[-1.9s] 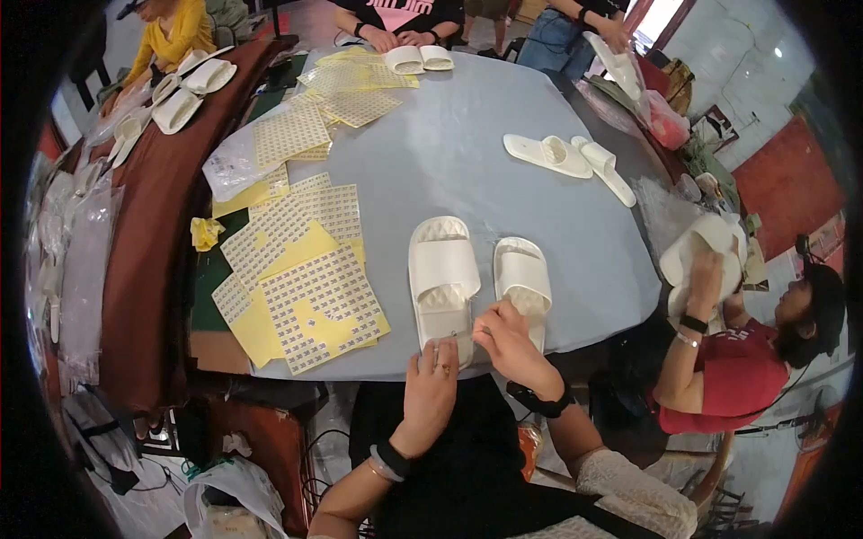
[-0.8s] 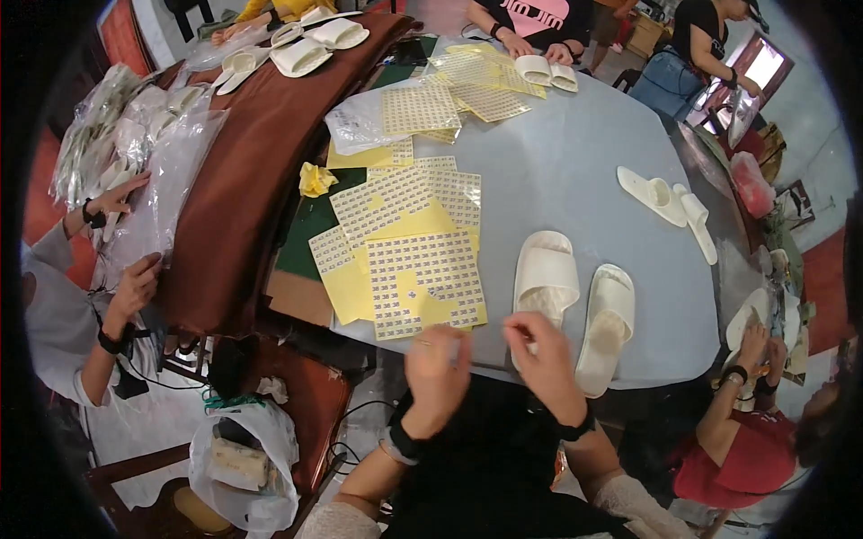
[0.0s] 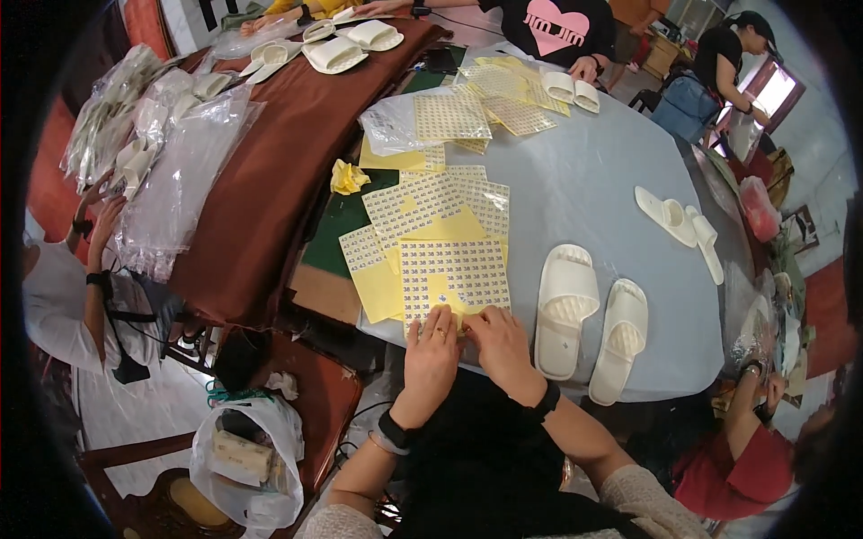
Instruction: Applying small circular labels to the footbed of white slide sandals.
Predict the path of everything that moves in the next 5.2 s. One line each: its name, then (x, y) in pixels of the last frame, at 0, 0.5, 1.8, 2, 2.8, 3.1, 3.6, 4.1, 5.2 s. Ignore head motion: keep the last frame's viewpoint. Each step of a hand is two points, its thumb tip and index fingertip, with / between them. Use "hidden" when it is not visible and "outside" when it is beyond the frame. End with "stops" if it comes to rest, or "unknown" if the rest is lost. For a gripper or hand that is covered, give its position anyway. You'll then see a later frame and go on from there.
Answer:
white slide sandal: (565, 310) (565, 310) (565, 310) (565, 310) (641, 288) (691, 283) stops
white slide sandal: (620, 340) (620, 340) (620, 340) (615, 322) (674, 305) (709, 305) stops
white slide sandal: (330, 54) (330, 54) (330, 54) (330, 54) (330, 54) (330, 54) (340, 53) (490, 54) (579, 293)
white slide sandal: hidden hidden hidden hidden (345, 61) (345, 61) (352, 56) (550, 106) (621, 360)
left hand: (458, 346)/(452, 317) (455, 345)/(453, 318) (578, 417)/(590, 403) (571, 395)/(573, 381) (370, 105)/(356, 94) (352, 75)/(349, 74) (348, 64)/(345, 62) outside (562, 312)/(555, 266)
right hand: (474, 333)/(471, 327) (468, 332)/(471, 327) (606, 362)/(612, 345) (578, 344)/(585, 317) (657, 305)/(666, 291) (654, 319)/(658, 309) (630, 312)/(637, 295) (543, 301)/(585, 254) (624, 370)/(652, 356)

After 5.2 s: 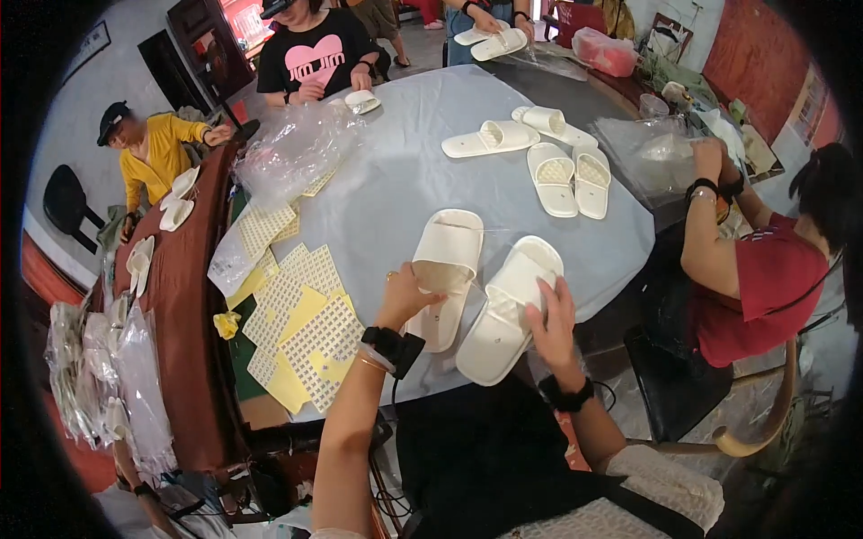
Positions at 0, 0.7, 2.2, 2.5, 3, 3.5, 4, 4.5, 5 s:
white slide sandal: (444, 276) (400, 321) (394, 316) stops
white slide sandal: (510, 309) (455, 291) stops
left hand: (441, 302)/(412, 269) (413, 351)/(367, 326) (435, 393)/(421, 366) (433, 390)/(420, 364) (438, 389)/(421, 363) (446, 395)/(430, 360) (438, 390)/(432, 360) (428, 411)/(413, 386) (285, 384)/(267, 390)
right hand: (529, 310)/(548, 279) (476, 300)/(459, 263) (471, 352)/(464, 347) (432, 359)/(424, 355) (428, 362)/(421, 358) (451, 362)/(441, 352) (452, 379)/(441, 367) (451, 395)/(446, 371) (452, 395)/(447, 373)

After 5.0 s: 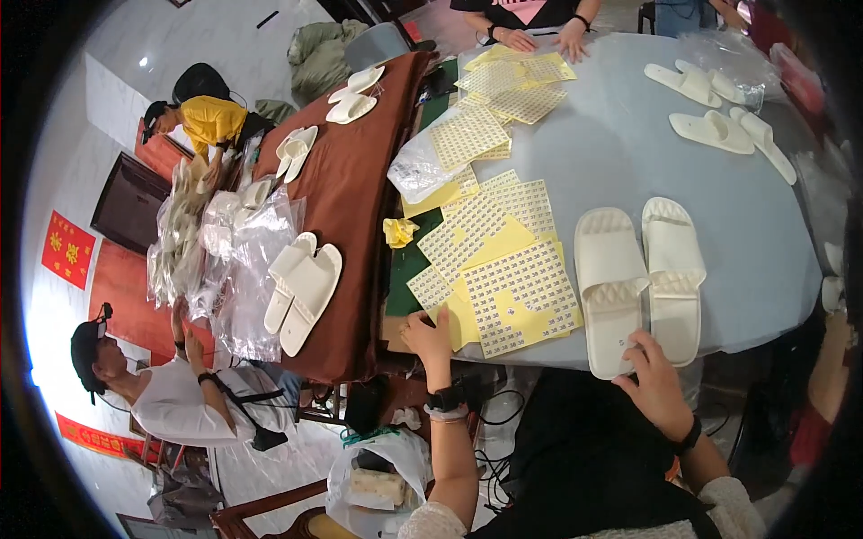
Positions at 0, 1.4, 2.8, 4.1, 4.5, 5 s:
half-used yellow label sheet: (442, 305) (628, 327) (523, 293) stops
left hand: (441, 310)/(417, 311) (585, 358)/(592, 353) (573, 344)/(573, 321) (646, 360)/(664, 334) stops
right hand: (620, 383)/(631, 360) (603, 354)/(612, 343) (680, 329)/(686, 326) (682, 321)/(680, 321) stops

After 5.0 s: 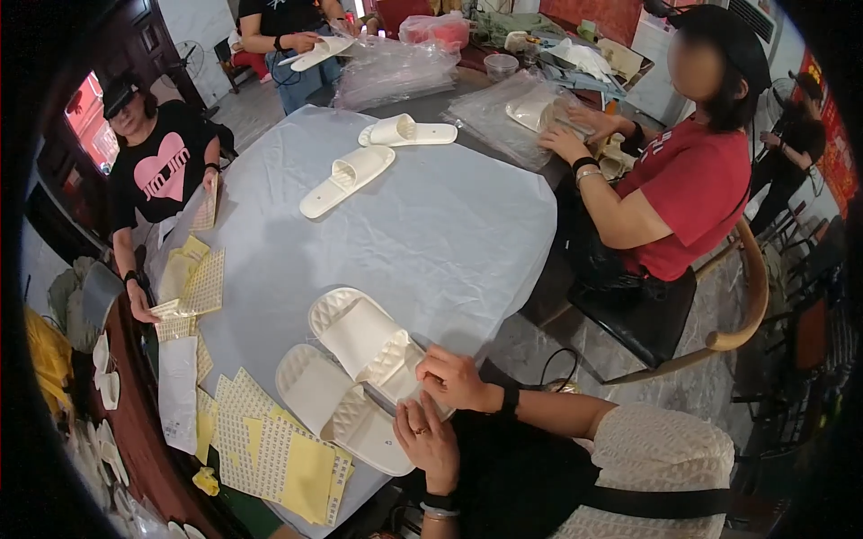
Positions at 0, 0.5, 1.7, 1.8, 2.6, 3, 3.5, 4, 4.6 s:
white slide sandal: (341, 410) (341, 410) (341, 410) (341, 410) (373, 399) (425, 219) (458, 167) stops
white slide sandal: (371, 348) (371, 348) (371, 348) (371, 348) (411, 338) (460, 175) (499, 156) stops
left hand: (432, 419)/(423, 393) (434, 418)/(423, 393) (432, 416)/(424, 399) (433, 417)/(425, 401) (419, 467)/(408, 460) (347, 447)/(312, 444) (352, 448)/(316, 444) (330, 475)/(289, 481) outside
right hand: (427, 373)/(424, 375) (426, 374)/(425, 374) (406, 387)/(403, 383) (403, 393)/(401, 387) (399, 424)/(398, 394) (443, 208)/(446, 192) (415, 356)/(406, 331) (421, 351)/(411, 336) (421, 351)/(410, 334)

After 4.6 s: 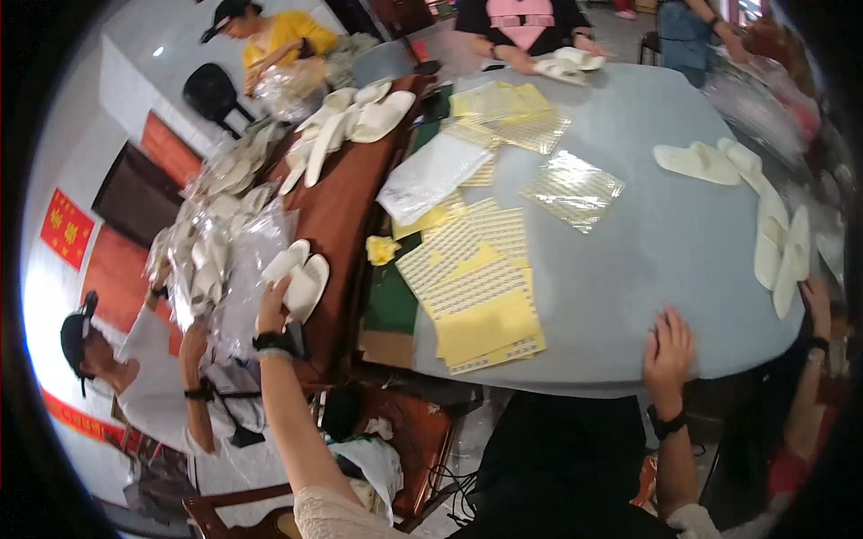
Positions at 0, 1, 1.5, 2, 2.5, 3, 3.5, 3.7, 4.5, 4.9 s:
white slide sandal: (282, 269) (608, 302) stops
white slide sandal: (307, 287) (662, 311) (659, 303) stops
left hand: (286, 275)/(290, 274) (603, 370)/(594, 331) (613, 385)/(605, 347) (609, 388)/(603, 358) (606, 384)/(600, 354) (599, 379)/(590, 341) (600, 369)/(596, 337) (599, 368)/(596, 336) (602, 372)/(603, 346) (601, 370)/(602, 344)
right hand: (657, 334)/(663, 316) (675, 335)/(690, 312) (663, 357)/(669, 346) (658, 362)/(660, 352) (655, 361)/(660, 354) (660, 352)/(665, 350) (660, 361)/(662, 357) (629, 355)/(634, 353) (614, 339)/(620, 338) (641, 338)/(644, 332)

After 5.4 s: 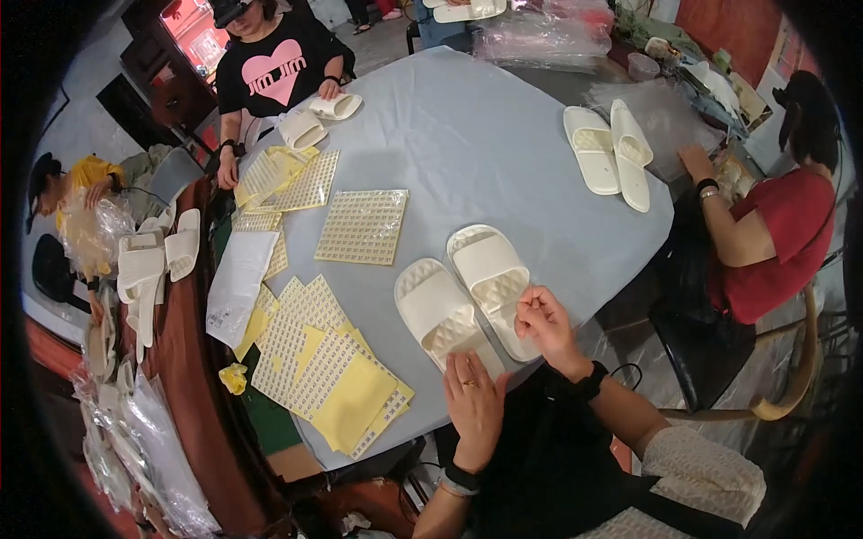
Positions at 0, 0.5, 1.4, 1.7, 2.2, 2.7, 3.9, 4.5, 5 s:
half-used yellow label sheet: (344, 392) (344, 392) (339, 384) (321, 398) (412, 377) (457, 393) (342, 398) stops
yellow label sheet with white stickers: (293, 350) (293, 350) (293, 350) (293, 350) (293, 350) (293, 350) (292, 351) (248, 404) (353, 377)
left hand: (506, 376)/(471, 353) (472, 388)/(462, 390) (331, 409)/(314, 419) (303, 428)/(305, 429) (385, 424)/(384, 408) (432, 416)/(434, 407) (302, 394)/(292, 400) (272, 434)/(277, 430) (329, 411)/(318, 403)
right hand: (523, 305)/(522, 304) (526, 310)/(525, 307) (524, 315)/(524, 315) (524, 316)/(524, 315) (527, 320)/(523, 318) (523, 367)/(520, 323) (469, 437)/(451, 429) (443, 437)/(410, 411) (443, 434)/(411, 410)

